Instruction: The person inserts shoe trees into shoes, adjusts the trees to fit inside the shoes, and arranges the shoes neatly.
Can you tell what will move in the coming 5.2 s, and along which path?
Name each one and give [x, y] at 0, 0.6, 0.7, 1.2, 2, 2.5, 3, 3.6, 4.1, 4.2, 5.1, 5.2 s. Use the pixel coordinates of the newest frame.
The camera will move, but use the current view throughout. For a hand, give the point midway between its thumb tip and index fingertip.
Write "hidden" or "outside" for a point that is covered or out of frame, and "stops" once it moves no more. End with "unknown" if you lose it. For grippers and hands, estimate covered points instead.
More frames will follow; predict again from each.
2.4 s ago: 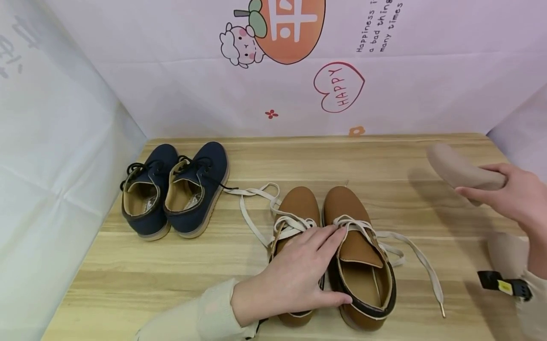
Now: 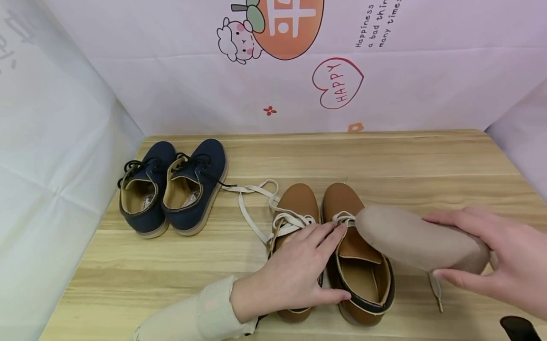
beige shoe tree: [421, 242] [412, 278] [413, 284] [414, 295] [398, 289] [382, 279] [378, 280] [373, 277] [369, 277] stops
right hand: [435, 249] [424, 286] [424, 290] [431, 303] [409, 291] [383, 274] [381, 276] [379, 272] [370, 266] [368, 260] [385, 251] [386, 250]

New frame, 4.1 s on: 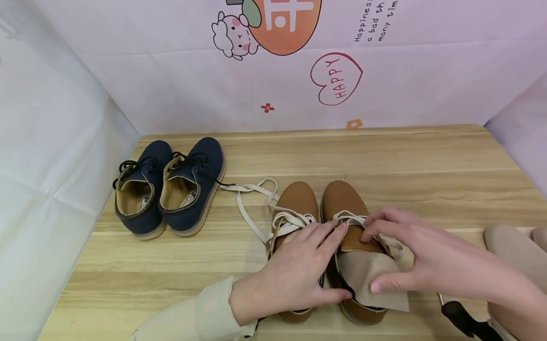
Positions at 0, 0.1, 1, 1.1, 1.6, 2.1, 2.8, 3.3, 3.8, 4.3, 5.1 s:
beige shoe tree: [371, 277] [370, 277] [368, 277] [368, 277] [368, 275] [365, 271] [365, 271] [365, 269] [365, 267] stops
right hand: [371, 265] [370, 259] [387, 250] [387, 248] [381, 248] [376, 245] stops

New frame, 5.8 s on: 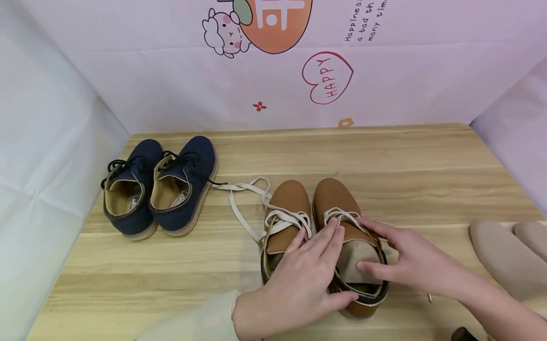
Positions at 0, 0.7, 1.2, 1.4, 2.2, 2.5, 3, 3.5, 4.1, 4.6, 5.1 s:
brown lace-up shoe: [285, 239] [285, 239] [285, 239] [285, 239] [285, 239] [285, 239] [285, 239] [285, 239] [285, 239] [285, 239] [296, 246]
right hand: [362, 241] [361, 242] [360, 242] [360, 241] [357, 239] [358, 238] [359, 238] [359, 238] [378, 245] [380, 261] [378, 260]

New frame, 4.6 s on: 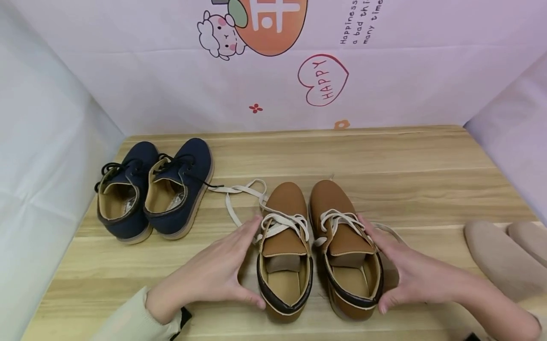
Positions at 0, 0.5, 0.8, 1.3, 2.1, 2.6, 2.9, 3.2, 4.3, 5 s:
beige shoe tree: [347, 260] [347, 259] [344, 258] [346, 250] [357, 237] [361, 228] [363, 224] [365, 220] [374, 200] [380, 185]
brown lace-up shoe: [345, 248] [345, 248] [343, 247] [346, 241] [356, 229] [360, 222] [362, 219] [363, 215] [372, 198] [377, 184]
brown lace-up shoe: [285, 250] [288, 251] [293, 248] [299, 241] [310, 229] [315, 223] [318, 219] [321, 214] [330, 198] [338, 184]
left hand: [269, 258] [276, 254] [279, 250] [287, 242] [300, 230] [306, 224] [309, 220] unknown
right hand: [375, 263] [373, 262] [369, 258] [372, 252] [381, 240] [385, 230] [386, 226] [387, 222] [396, 200] [399, 184]

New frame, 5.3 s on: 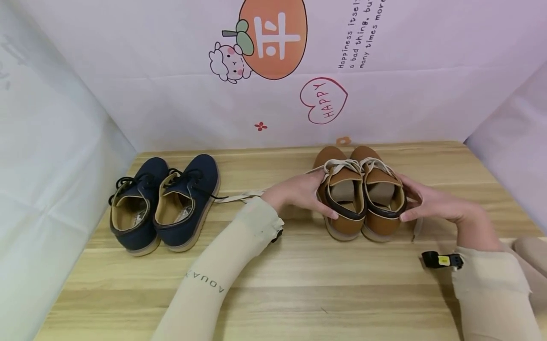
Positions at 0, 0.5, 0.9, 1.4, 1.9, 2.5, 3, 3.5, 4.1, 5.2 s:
beige shoe tree: [381, 193] [383, 185] [385, 182] [388, 179] [388, 178] [387, 177] [388, 177] [393, 179] stops
brown lace-up shoe: [378, 192] [380, 185] [380, 181] [383, 179] [384, 178] [384, 177] [384, 178] [390, 179] stops
brown lace-up shoe: [339, 191] [343, 183] [344, 181] [347, 179] stops
left hand: [341, 191] [344, 184] [346, 182] [348, 181] [351, 182] [349, 178] [348, 178] [350, 180] [327, 187] [214, 206]
right hand: [399, 192] [400, 185] [402, 182] [406, 180] [409, 179] [410, 179] [411, 179] [416, 181] [416, 164] [336, 182]

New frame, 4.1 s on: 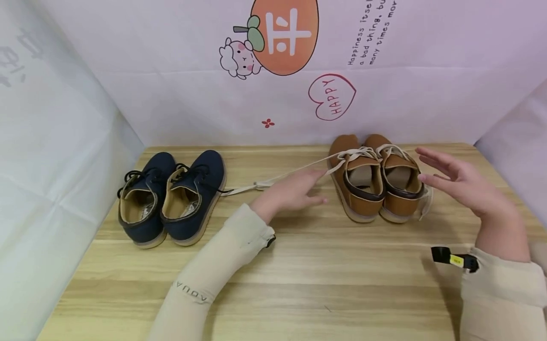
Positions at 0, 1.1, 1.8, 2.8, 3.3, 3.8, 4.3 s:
navy lace-up shoe: [145, 200] [145, 200] [145, 200] [145, 200] [149, 199] [163, 197] [175, 199]
navy lace-up shoe: [193, 197] [193, 197] [193, 197] [193, 197] [200, 198] [207, 198] [219, 199]
left hand: [334, 184] [223, 201] [153, 197] [135, 205] [142, 204] [158, 203] [167, 205]
right hand: [424, 163] [344, 180] [271, 189] [203, 197] [197, 201] [205, 200] [217, 202]

